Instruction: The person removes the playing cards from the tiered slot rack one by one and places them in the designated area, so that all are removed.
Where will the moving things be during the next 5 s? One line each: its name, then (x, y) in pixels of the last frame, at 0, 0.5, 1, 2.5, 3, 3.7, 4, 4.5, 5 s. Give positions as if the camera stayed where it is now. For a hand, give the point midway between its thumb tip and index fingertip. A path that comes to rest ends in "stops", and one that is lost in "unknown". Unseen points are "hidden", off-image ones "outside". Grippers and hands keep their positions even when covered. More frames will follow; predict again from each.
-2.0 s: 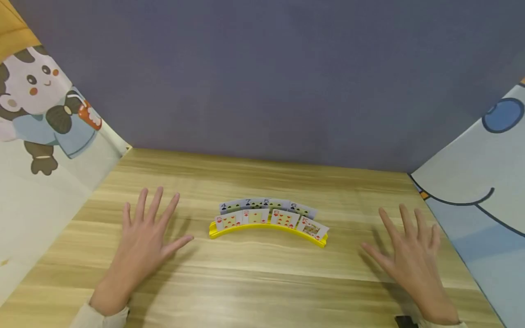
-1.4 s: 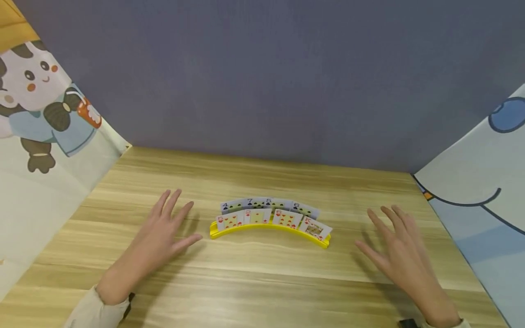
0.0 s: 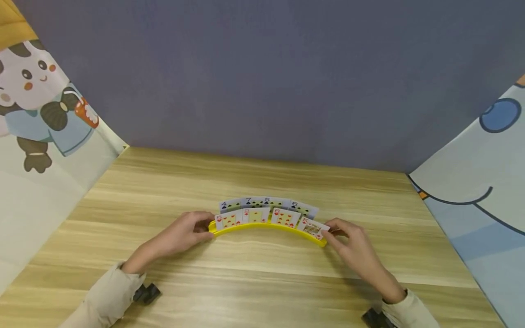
king of diamonds playing card: (313, 229) (314, 229) (333, 231) (314, 193) stops
right hand: (326, 233) (327, 233) (347, 231) (327, 186) (322, 195) (318, 197) (318, 197) (316, 195) (313, 186)

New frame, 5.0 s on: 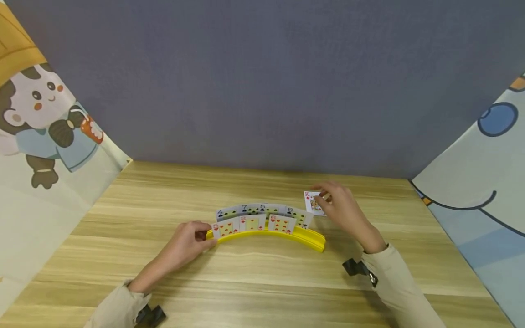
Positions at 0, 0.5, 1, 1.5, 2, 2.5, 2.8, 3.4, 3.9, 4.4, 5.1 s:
eight of hearts playing card: (281, 224) (281, 224) (281, 224) (281, 224) (282, 226) (281, 225) (283, 222) (288, 214) (301, 195) (327, 189) (344, 186)
right hand: (315, 194) (308, 197) (293, 214) (291, 219) (298, 226) (291, 225) (293, 223) (300, 216) (315, 199) (340, 183) (355, 185)

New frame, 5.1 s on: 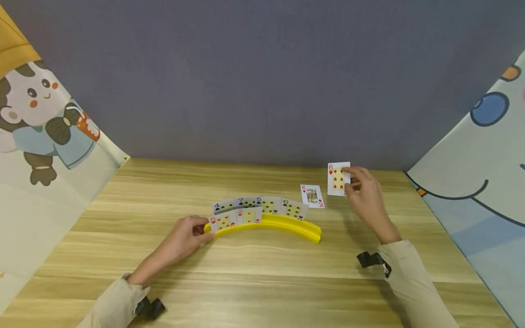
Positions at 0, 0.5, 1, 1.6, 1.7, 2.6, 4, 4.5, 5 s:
eight of hearts playing card: (339, 179) (341, 190) (340, 197) (338, 199) (338, 199) (336, 198) hidden (334, 197) (334, 197)
right hand: (350, 178) (351, 187) (346, 198) (344, 201) (344, 201) (341, 199) (318, 188) (287, 201) (259, 217)

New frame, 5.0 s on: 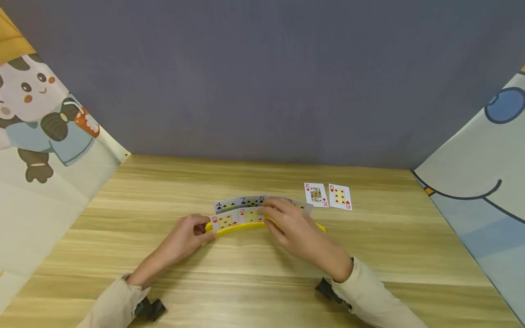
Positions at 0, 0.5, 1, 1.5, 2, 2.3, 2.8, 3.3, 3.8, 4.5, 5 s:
two of diamonds playing card: (251, 216) (252, 218) (252, 216) (251, 218) (252, 218) (255, 216) (268, 207) (305, 192) (328, 182) (356, 175) (368, 179)
right hand: (262, 218) (264, 225) (261, 227) (260, 227) (265, 225) (262, 218) (276, 209) (315, 192) (340, 181) (371, 175) (383, 177)

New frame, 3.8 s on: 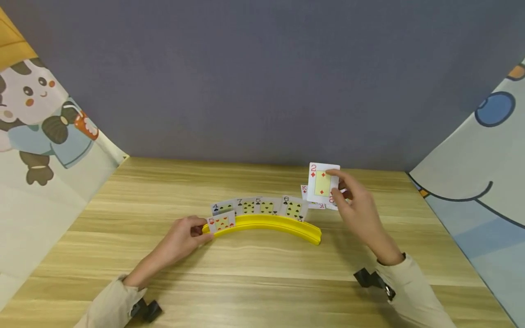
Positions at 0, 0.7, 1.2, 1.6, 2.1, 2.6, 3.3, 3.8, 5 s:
two of diamonds playing card: (323, 183) (351, 177) (363, 181) (365, 190) (362, 201) (362, 202) (361, 202) (361, 202) hidden
right hand: (335, 182) (365, 176) (377, 179) (378, 187) (374, 200) (373, 202) (371, 204) (369, 200) (341, 188)

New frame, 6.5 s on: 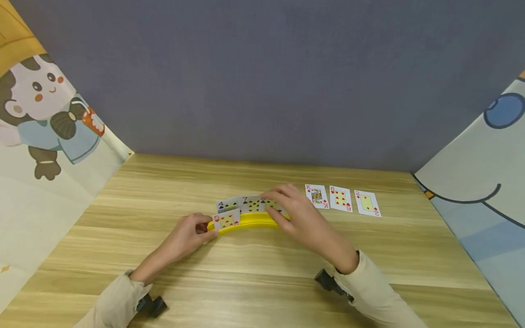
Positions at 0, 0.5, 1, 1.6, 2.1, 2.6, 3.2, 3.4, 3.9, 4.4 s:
five of hearts playing card: (227, 220) (227, 220) (227, 220) (226, 220) (238, 214) (273, 198) (312, 187) (322, 187) (338, 182) (355, 178)
right hand: (264, 205) (241, 219) (238, 223) (238, 225) (245, 217) (279, 194) (325, 186) (336, 187) (352, 183) (370, 179)

